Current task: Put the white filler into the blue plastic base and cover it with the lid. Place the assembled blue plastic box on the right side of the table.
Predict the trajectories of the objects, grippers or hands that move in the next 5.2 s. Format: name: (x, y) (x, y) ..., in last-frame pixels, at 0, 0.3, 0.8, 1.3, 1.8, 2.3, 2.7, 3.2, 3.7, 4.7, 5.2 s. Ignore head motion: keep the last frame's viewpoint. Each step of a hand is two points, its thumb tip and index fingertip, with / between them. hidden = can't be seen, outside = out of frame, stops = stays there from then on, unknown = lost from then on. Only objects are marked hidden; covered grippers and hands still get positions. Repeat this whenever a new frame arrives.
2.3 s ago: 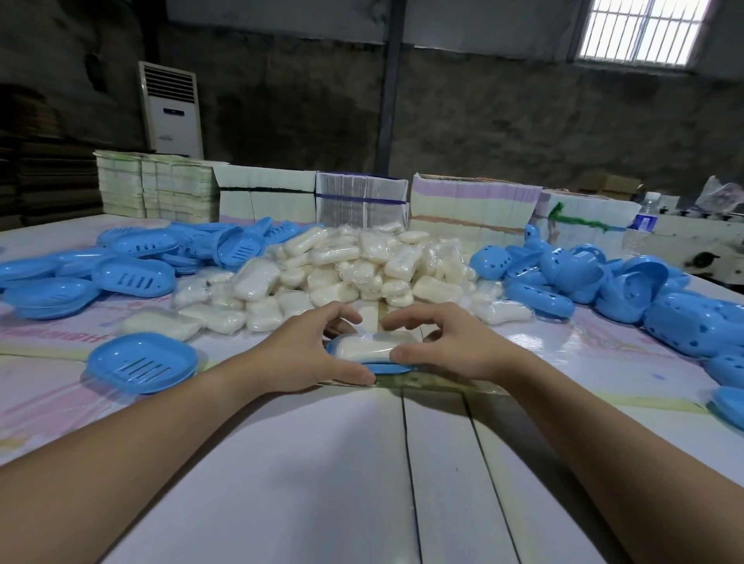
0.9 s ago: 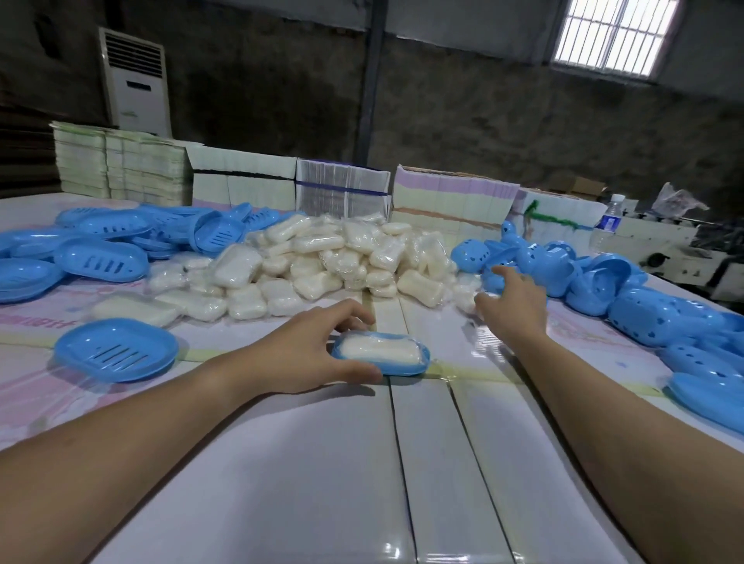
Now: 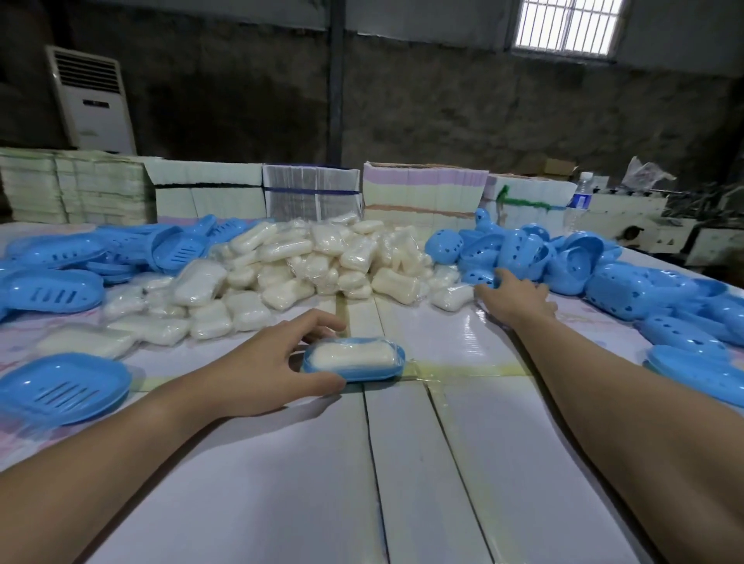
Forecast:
blue slotted plastic base: (358, 371) (356, 372) (357, 371) (357, 369) (356, 371) (355, 374) (355, 375) (352, 376) (351, 374) (394, 334) hidden
wrapped white soap bar: (353, 355) (353, 356) (353, 355) (354, 355) (330, 360) hidden hidden hidden hidden hidden hidden
blue lid with heart holes: (481, 278) (485, 281) (444, 266) (372, 323) (360, 351) (350, 361) (347, 363) (338, 366) (343, 366) (391, 322) hidden
left hand: (346, 387)/(351, 329) (345, 386)/(350, 331) (343, 383)/(345, 329) (348, 383)/(334, 311) (346, 378)/(339, 314) (344, 380)/(331, 324) (343, 379)/(332, 320) (338, 379)/(328, 319) (343, 380)/(335, 322) (341, 347)/(342, 288) unknown
right hand: (484, 286)/(503, 273) (484, 291)/(503, 276) (449, 262)/(454, 254) (389, 323)/(370, 297) (371, 351)/(353, 317) (368, 358)/(347, 322) (369, 362)/(354, 324) (362, 358)/(343, 324) (358, 363)/(341, 324) (393, 321)/(371, 294) unknown

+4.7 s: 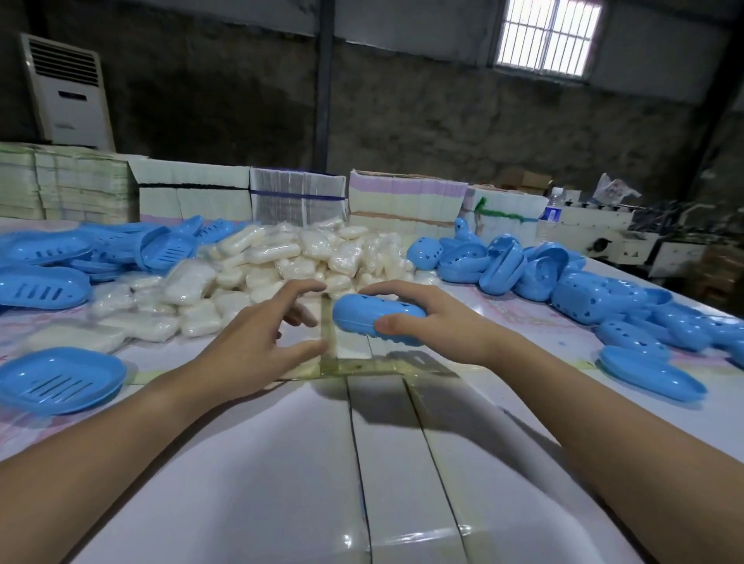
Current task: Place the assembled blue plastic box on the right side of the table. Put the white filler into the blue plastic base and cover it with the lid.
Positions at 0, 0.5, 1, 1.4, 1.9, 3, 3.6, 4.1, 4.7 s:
blue lid with heart holes: (377, 315) hidden hidden hidden outside hidden hidden hidden hidden
blue slotted plastic base: (58, 379) (58, 379) (58, 379) (58, 379) (58, 379) (58, 379) (56, 377) (248, 334) (331, 352)

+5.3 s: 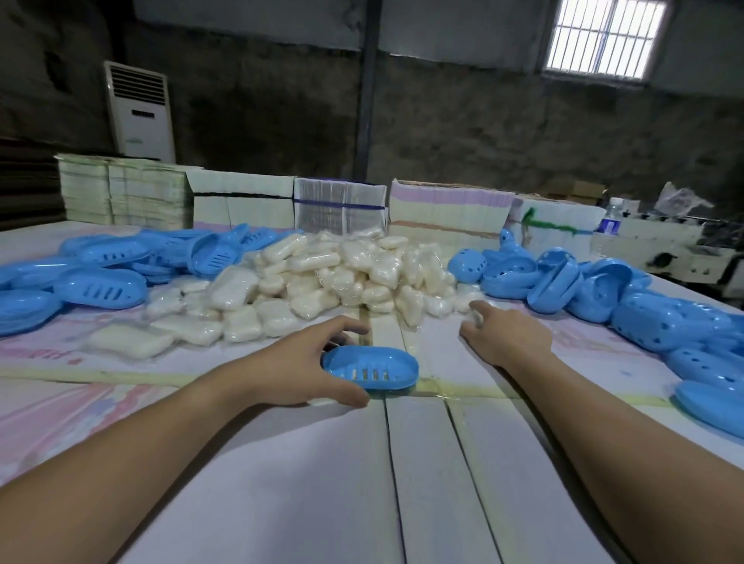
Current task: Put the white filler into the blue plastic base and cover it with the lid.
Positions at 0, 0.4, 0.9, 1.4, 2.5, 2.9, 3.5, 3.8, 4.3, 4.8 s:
blue slotted plastic base: (371, 367) (374, 367) (376, 367) (375, 380) (379, 380) (383, 375) (383, 377) (384, 379) (393, 380) (387, 386)
wrapped white soap bar: (478, 315) (485, 317) (446, 299) (373, 362) (377, 364) (381, 361) (381, 362) (381, 363) (402, 363) hidden
blue lid with heart holes: (556, 285) (556, 285) (556, 285) (556, 285) (556, 285) (556, 285) (490, 291) (461, 277) (381, 317) (382, 355)
blue oval plastic lid: hidden hidden hidden hidden hidden hidden (467, 305) (449, 311) (461, 322) (461, 322)
left hand: (368, 397)/(372, 329) (359, 391)/(370, 330) (364, 393)/(367, 323) (365, 391)/(365, 318) (368, 393)/(370, 329) (377, 397)/(376, 331) (373, 393)/(376, 331) (375, 395)/(377, 333) (383, 368)/(363, 284) (370, 372)/(373, 324)
right hand: (468, 321)/(471, 306) (473, 324)/(479, 316) (449, 305)/(453, 289) (381, 362)/(368, 341) (482, 319)/(481, 301) (529, 310)/(534, 284) (474, 307)/(499, 310) (449, 281)/(476, 303) (418, 291)/(420, 320) (395, 350)/(389, 318)

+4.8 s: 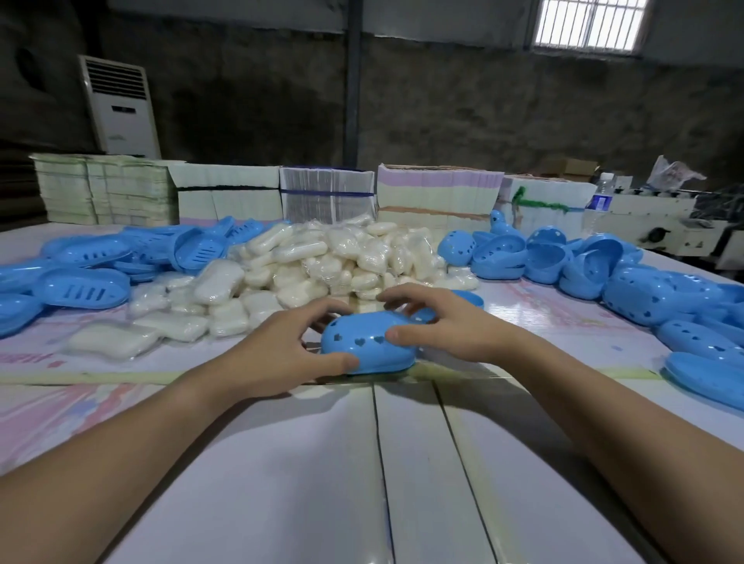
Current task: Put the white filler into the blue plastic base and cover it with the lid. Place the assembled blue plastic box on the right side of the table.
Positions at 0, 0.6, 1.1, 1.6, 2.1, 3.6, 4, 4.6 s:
blue lid with heart holes: (370, 342) (365, 344) (362, 345) (357, 348) (359, 350) hidden hidden outside
left hand: (356, 359)/(359, 310) (353, 368)/(357, 318) (351, 378)/(355, 317) (349, 376)/(353, 324) (352, 364)/(356, 327) unknown
right hand: (382, 336)/(375, 304) (370, 354)/(357, 317) (360, 358)/(355, 317) (363, 356)/(354, 320) (364, 372)/(349, 317) unknown

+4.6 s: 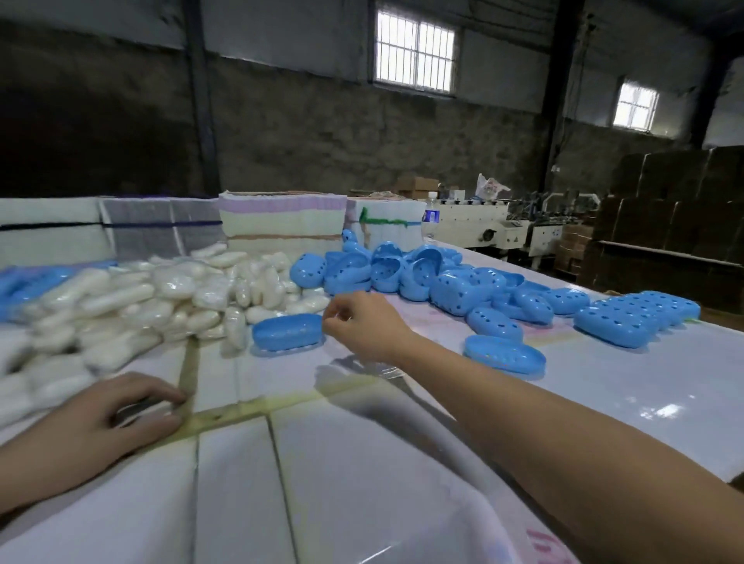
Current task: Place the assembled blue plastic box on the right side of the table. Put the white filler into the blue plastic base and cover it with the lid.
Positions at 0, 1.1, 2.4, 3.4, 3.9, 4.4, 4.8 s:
blue slotted plastic base: outside outside (115, 412) (132, 420) (127, 415) stops
wrapped white soap bar: (235, 328) (235, 328) hidden (244, 325) (183, 368) (174, 386) (182, 386)

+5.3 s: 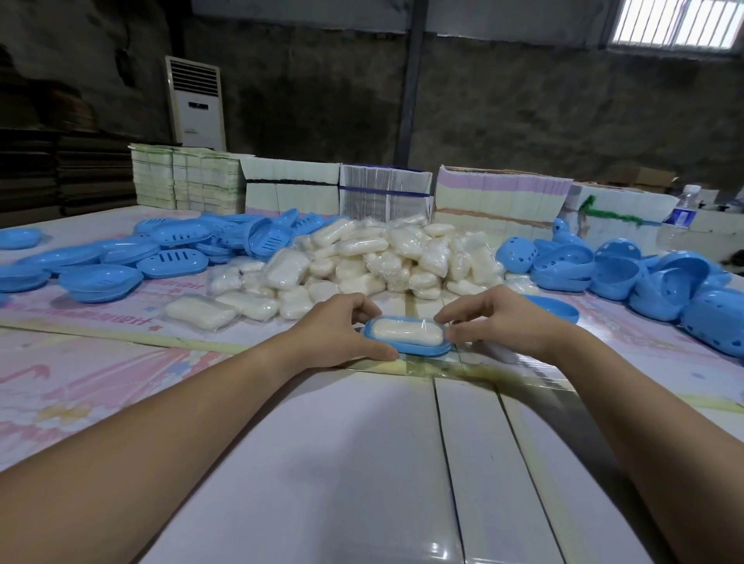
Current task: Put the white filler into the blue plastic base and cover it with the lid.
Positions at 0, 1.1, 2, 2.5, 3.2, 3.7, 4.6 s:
blue slotted plastic base: (408, 345) (423, 358) (438, 362) (436, 362) (443, 363) (437, 365) (434, 363)
wrapped white soap bar: (408, 331) (423, 344) (436, 349) (434, 350) (441, 351) (412, 354) hidden
blue lid with heart holes: hidden hidden outside outside (512, 289) (446, 338) (438, 340)
left hand: (396, 354)/(382, 319) (421, 372)/(407, 331) (428, 380)/(432, 335) (423, 380)/(419, 329) (438, 388)/(437, 334) (428, 375)/(422, 313) (418, 366)/(426, 316)
right hand: (442, 332)/(434, 323) (436, 316)/(432, 314) (726, 363)/outside outside (506, 294)/(517, 279) (454, 354)/(455, 325) (445, 360)/(433, 319)

